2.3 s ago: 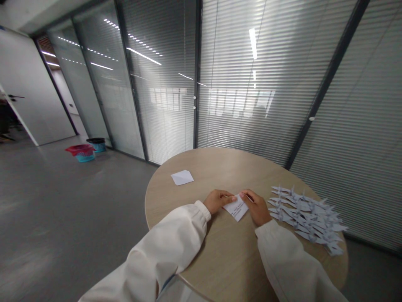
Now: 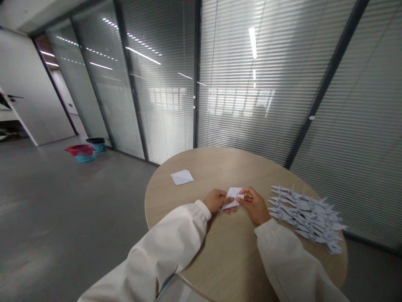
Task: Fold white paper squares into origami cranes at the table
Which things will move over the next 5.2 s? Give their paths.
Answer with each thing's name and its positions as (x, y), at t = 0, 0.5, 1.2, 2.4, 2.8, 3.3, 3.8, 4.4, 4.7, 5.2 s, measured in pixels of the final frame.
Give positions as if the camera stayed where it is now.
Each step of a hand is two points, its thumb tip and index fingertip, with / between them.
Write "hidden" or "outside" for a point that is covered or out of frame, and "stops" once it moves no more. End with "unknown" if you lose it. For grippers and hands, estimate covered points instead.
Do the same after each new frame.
left hand: (235, 200)/(236, 204) (237, 202)/(238, 206) (233, 195)/(230, 191) (232, 191)/(232, 191) (230, 189)/(231, 190) (230, 189)/(229, 190) (233, 194)/(230, 192) (231, 190)/(233, 190) (229, 188)/(233, 191) (229, 187)/(230, 192)
right hand: (237, 199)/(241, 194) (238, 198)/(240, 186) (241, 195)/(244, 185) (235, 202)/(236, 199) stops

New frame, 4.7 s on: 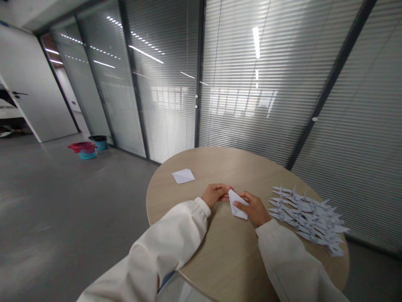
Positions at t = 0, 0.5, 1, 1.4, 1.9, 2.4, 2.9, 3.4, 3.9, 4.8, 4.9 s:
partly folded white paper square: (237, 203) (237, 204) (238, 202) (234, 201) (234, 201) (235, 198) (234, 199) (235, 199) (238, 196) (239, 196) (241, 195)
left hand: (230, 187)/(234, 190) (230, 186)/(231, 191) (233, 188)/(231, 193) (231, 187)/(228, 193) (233, 189)/(230, 195) (234, 191)/(232, 198) stops

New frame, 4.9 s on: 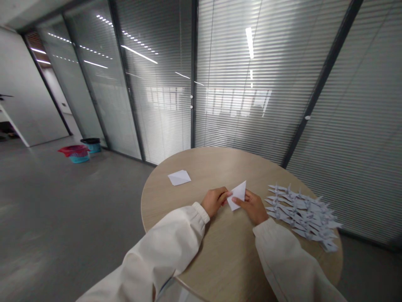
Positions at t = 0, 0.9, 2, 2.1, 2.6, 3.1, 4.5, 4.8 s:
partly folded white paper square: (237, 196) (234, 191) (231, 203) (231, 203) (231, 199) (228, 196) (228, 198) (225, 197)
left hand: (231, 193)/(229, 202) (234, 200)/(231, 180) (230, 195)/(232, 196) (231, 196)/(232, 197) (229, 193)/(226, 199) (226, 187)/(225, 192) stops
right hand: (234, 199)/(233, 193) (242, 191)/(237, 195) (236, 195)/(237, 192) (235, 196)/(238, 193) (237, 201)/(237, 191) (236, 200)/(235, 192) (242, 197)/(236, 189) (238, 200)/(232, 194)

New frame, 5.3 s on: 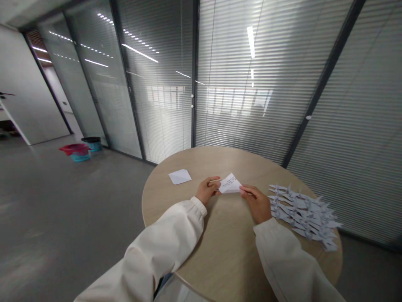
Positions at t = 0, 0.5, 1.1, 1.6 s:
partly folded white paper square: (230, 185) (232, 182) (233, 182) (230, 195)
left hand: (222, 184)/(220, 179) (224, 185)/(225, 178) (226, 186)/(227, 183) (226, 195)/(227, 193)
right hand: (244, 192)/(240, 189) (245, 189)/(243, 186) (244, 191)/(243, 187) (238, 199)/(235, 197)

